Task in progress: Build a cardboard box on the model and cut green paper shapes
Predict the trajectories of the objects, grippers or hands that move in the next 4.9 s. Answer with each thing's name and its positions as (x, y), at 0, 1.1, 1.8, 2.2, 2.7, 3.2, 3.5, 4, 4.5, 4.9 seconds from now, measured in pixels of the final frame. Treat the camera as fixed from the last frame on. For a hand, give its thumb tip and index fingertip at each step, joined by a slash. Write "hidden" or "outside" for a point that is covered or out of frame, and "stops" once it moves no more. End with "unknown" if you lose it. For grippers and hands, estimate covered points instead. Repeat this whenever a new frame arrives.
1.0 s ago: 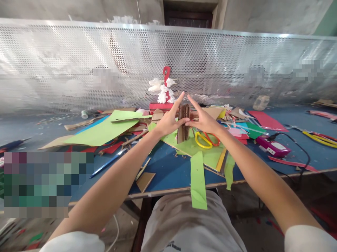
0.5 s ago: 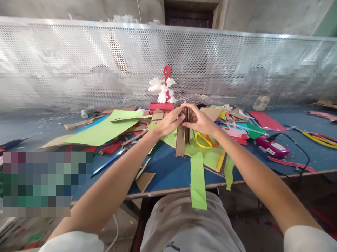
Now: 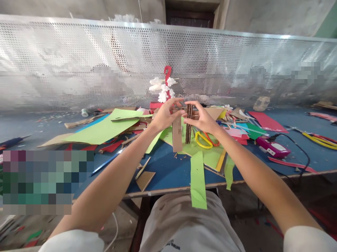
stack of cardboard strips: (188, 125) (199, 109) (196, 110) (196, 110) (196, 112) (197, 111) (197, 112) (197, 112) (198, 113) (191, 111)
left hand: (183, 112)/(184, 100) (192, 126)/(186, 120) (191, 129)/(184, 123) (191, 129)/(183, 123) (191, 130)/(187, 124) (192, 131)/(189, 122) (191, 132)/(189, 123) (190, 132)/(189, 122) (190, 121)/(189, 120) (186, 118)/(182, 114)
right hand: (183, 121)/(183, 105) (195, 104)/(205, 87) (192, 107)/(199, 89) (193, 106)/(199, 91) (190, 110)/(197, 92) (192, 109)/(198, 93) (191, 109)/(198, 93) (191, 109)/(198, 93) (196, 109)/(201, 88) (194, 104)/(194, 99)

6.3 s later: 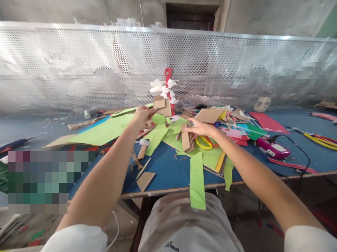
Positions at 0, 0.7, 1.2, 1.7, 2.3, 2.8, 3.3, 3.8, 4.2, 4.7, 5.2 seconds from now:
cardboard model with green hook shape: (161, 106) (166, 103) (169, 106) (168, 103) (167, 106) (169, 107) (168, 107) (168, 108) stops
flat brown cardboard piece: (209, 115) (209, 115) (209, 115) (209, 115) (207, 115) (205, 115) (203, 114) (198, 112) (195, 112) stops
left hand: (158, 111)/(149, 110) (163, 106)/(156, 104) (168, 108)/(161, 103) (167, 102)/(164, 102) (169, 105)/(165, 104) (169, 106)/(167, 105) (169, 106)/(166, 104) (170, 106)/(166, 105) (170, 108)/(169, 106) stops
right hand: (182, 131)/(184, 122) (184, 129)/(185, 121) (185, 131)/(185, 122) (185, 128)/(184, 120) (210, 122)/(213, 120) (210, 119)/(209, 115) (210, 118)/(208, 116) (209, 116)/(203, 113) (210, 124)/(215, 114) (213, 119)/(215, 110) (209, 111)/(217, 105)

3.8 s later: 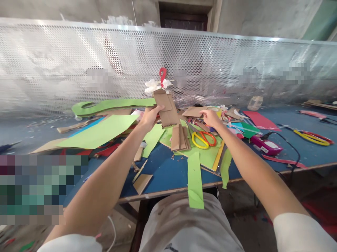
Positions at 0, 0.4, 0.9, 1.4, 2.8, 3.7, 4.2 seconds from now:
blue hot glue gun: hidden hidden hidden (209, 107) (202, 97) (202, 107) (210, 100)
left hand: (166, 106)/(162, 105) (166, 108)/(165, 106) (166, 109)/(164, 108) (166, 109)/(164, 108) (164, 105)/(168, 104) (170, 110)/(169, 109) (170, 110)/(169, 110)
right hand: (205, 116)/(199, 113) (206, 123)/(211, 114) (209, 118)/(210, 109) (205, 110)/(213, 105) (198, 101)/(199, 101) (196, 112)/(202, 109) (200, 110)/(206, 107)

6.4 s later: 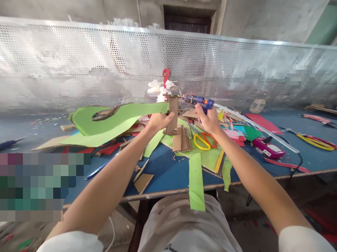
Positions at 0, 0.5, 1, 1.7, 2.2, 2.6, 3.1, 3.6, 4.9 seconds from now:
cardboard model with green hook shape: (172, 111) (172, 111) (172, 111) (171, 110) (171, 110) (172, 110) (172, 110) (172, 110) (163, 106)
right hand: (196, 104)/(195, 114) (194, 105)/(195, 115) (193, 105)/(195, 114) (195, 103)/(197, 114) (194, 104)/(198, 115) (193, 105)/(194, 115) (191, 107)/(190, 111) (193, 105)/(190, 109) (193, 109)/(194, 118)

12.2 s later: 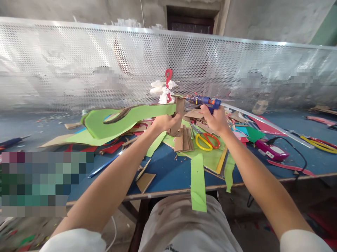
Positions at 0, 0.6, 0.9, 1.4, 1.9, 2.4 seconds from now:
cardboard model with green hook shape: (177, 112) (176, 112) (175, 110) (173, 109) (166, 105) (159, 103)
blue hot glue gun: (207, 102) (207, 102) (209, 101) (206, 103) (208, 104) (210, 112)
left hand: (179, 115)/(178, 116) (179, 114)/(176, 119) (177, 112)/(173, 118) (174, 110)/(172, 113) (165, 103)/(165, 105) (159, 98)/(157, 102)
right hand: (202, 104)/(203, 113) (202, 104)/(204, 114) (204, 103)/(207, 114) (202, 105)/(202, 114) (200, 110)/(204, 115) (203, 121)/(208, 122)

